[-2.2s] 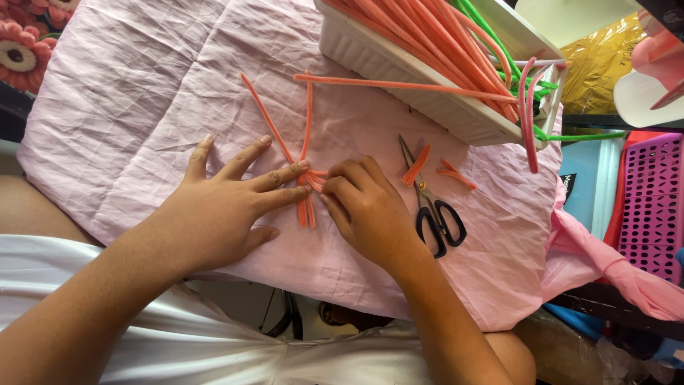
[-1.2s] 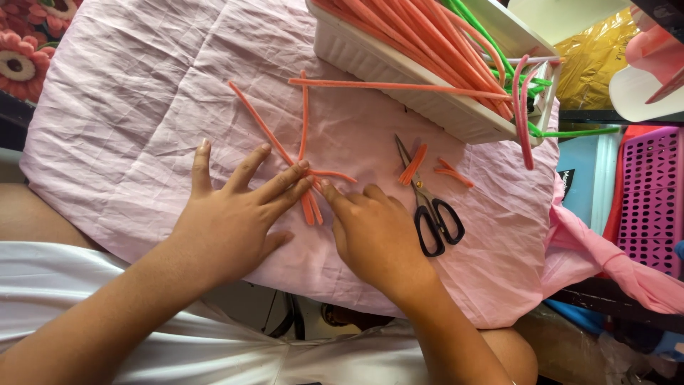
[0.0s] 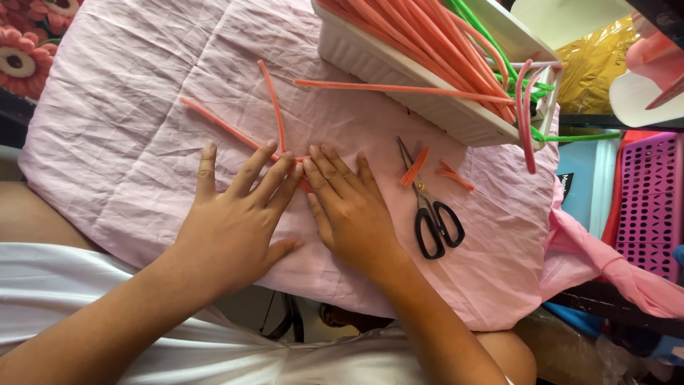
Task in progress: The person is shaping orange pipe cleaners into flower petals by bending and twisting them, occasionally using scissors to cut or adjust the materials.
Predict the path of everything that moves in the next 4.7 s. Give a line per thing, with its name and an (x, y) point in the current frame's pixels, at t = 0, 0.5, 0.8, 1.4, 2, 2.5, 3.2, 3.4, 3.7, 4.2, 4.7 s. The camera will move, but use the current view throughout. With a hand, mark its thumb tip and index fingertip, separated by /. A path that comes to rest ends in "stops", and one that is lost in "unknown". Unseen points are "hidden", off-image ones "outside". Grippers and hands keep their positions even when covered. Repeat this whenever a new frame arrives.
left hand: (303, 241)/(297, 165) (255, 172)/(245, 190) (254, 185)/(262, 190) (288, 211)/(316, 185) (269, 223)/(297, 208) (272, 235)/(302, 202) (271, 230)/(306, 187) (275, 232)/(308, 189) (273, 236)/(306, 189) (282, 234)/(300, 181) (278, 226)/(294, 179)
right hand: (312, 194)/(305, 161) (329, 204)/(300, 169) (312, 191)/(320, 186) (331, 181)/(330, 194) (323, 190)/(329, 196) (318, 191)/(305, 192) (344, 213)/(343, 207) (313, 208)/(314, 153) (306, 212)/(310, 168) (315, 199)/(314, 172) (326, 203)/(303, 183)

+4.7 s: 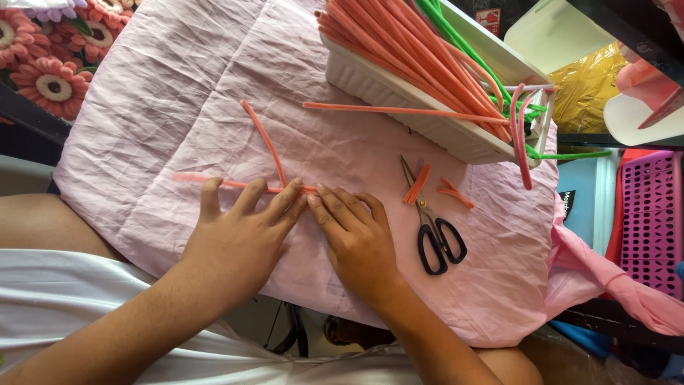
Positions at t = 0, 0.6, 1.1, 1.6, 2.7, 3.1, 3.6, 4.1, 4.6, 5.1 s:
orange pipe cleaner petal: (305, 191) (295, 198) (296, 199) (302, 199) (301, 203) (307, 203) (315, 195) (319, 202) (309, 196) (314, 199)
left hand: (285, 239)/(301, 194) (262, 189)/(262, 199) (267, 198)/(267, 207) (276, 202)/(273, 214) (288, 204)/(287, 207) (290, 203)/(275, 212) (301, 226)/(305, 205) (314, 268)/(313, 200) (342, 268)/(317, 184) (343, 268)/(317, 185)
right hand: (330, 217)/(309, 197) (306, 249)/(309, 204) (287, 279)/(307, 204) (287, 279)/(308, 204) (285, 275)/(311, 204) (312, 244)/(315, 206) (331, 226)/(319, 201) (325, 214)/(312, 173) (321, 212)/(320, 188) (320, 217)/(327, 188)

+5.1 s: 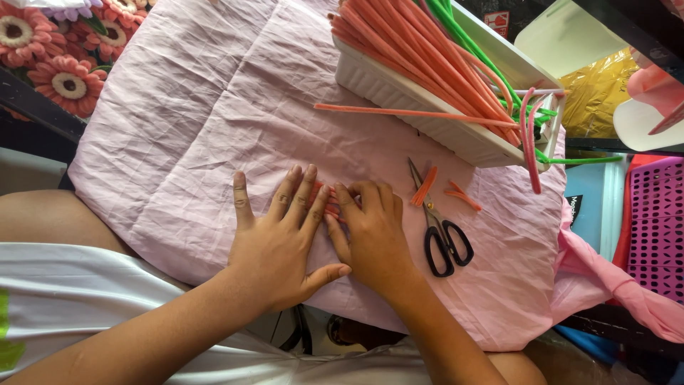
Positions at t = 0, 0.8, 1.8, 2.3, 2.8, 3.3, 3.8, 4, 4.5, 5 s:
left hand: (351, 268)/(327, 185) (352, 270)/(333, 187) (353, 269)/(338, 184) (318, 240)/(316, 172) (313, 210)/(306, 171) (329, 251)/(332, 194) (332, 254)/(336, 195) (331, 255)/(335, 195) (332, 255)/(332, 196) (326, 223)/(325, 168)
right hand: (329, 216)/(336, 188) (355, 212)/(332, 196) (336, 212)/(334, 216) (331, 213)/(342, 211) (339, 213)/(342, 211) (329, 219)/(329, 205) (340, 212)/(332, 206) (347, 217)/(338, 210) (330, 221)/(333, 207) (340, 210)/(340, 208)

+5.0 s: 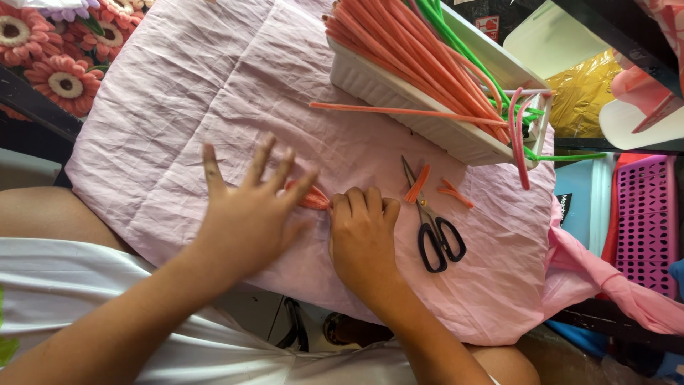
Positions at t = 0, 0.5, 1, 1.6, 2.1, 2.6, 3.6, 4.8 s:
left hand: (321, 219)/(320, 166) (297, 202)/(296, 197) (290, 202)/(292, 199) (286, 204)/(285, 206) (286, 198)/(287, 203) (333, 254)/(331, 201) (325, 254)/(334, 204) (326, 256)/(332, 201)

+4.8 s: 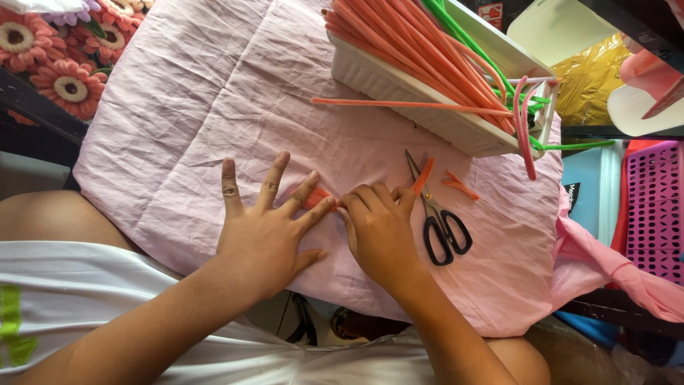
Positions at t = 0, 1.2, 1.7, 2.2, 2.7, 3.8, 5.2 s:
orange pipe cleaner petal: (318, 199) (335, 207) (339, 217) (345, 213) (347, 225) (347, 227) (360, 239)
left hand: (330, 252)/(335, 197) (339, 218)/(345, 232) (346, 206)/(351, 230) (345, 208)/(339, 236) (346, 215)/(335, 244) (341, 231)/(340, 253) (353, 245)/(332, 256)
right hand: (345, 207)/(344, 206) (352, 211)/(353, 207) (349, 220)/(349, 206) (353, 212)/(353, 202) (353, 221)/(353, 214) (356, 226)/(354, 225) (371, 228)/(376, 229)

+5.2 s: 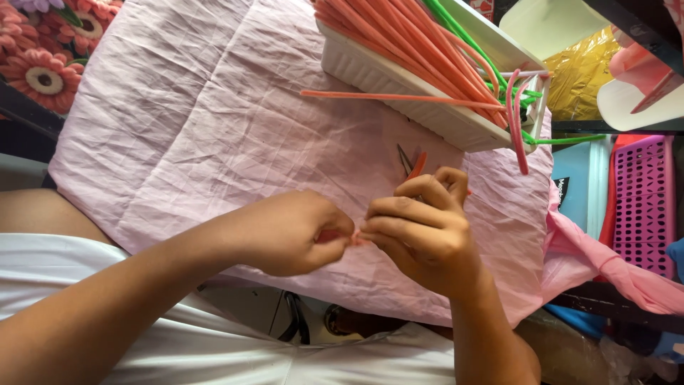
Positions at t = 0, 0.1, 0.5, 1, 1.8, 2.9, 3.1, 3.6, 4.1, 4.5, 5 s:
orange pipe cleaner petal: (353, 238) (351, 263) (345, 199) (359, 208) (365, 232) (359, 219) (346, 260) (359, 296) (336, 270) (357, 264) (360, 232)
left hand: (345, 245)/(324, 256) (349, 264)/(324, 282) (354, 206)/(343, 234) (356, 212)/(332, 222) (367, 235)/(352, 262) (358, 221)/(325, 230) (338, 264)/(305, 266) (353, 303)/(354, 329) (371, 227)/(351, 252) (366, 270)/(363, 289) (366, 237)/(346, 260)
right hand: (364, 228)/(369, 229) (366, 247)/(370, 249) (346, 218)/(343, 225) (377, 212)/(377, 212) (394, 220)/(406, 181) (362, 232)/(362, 240) (351, 257)/(354, 258) (377, 288)/(370, 285) (351, 284)/(350, 285) (377, 248)/(365, 259) (371, 232)/(364, 235)

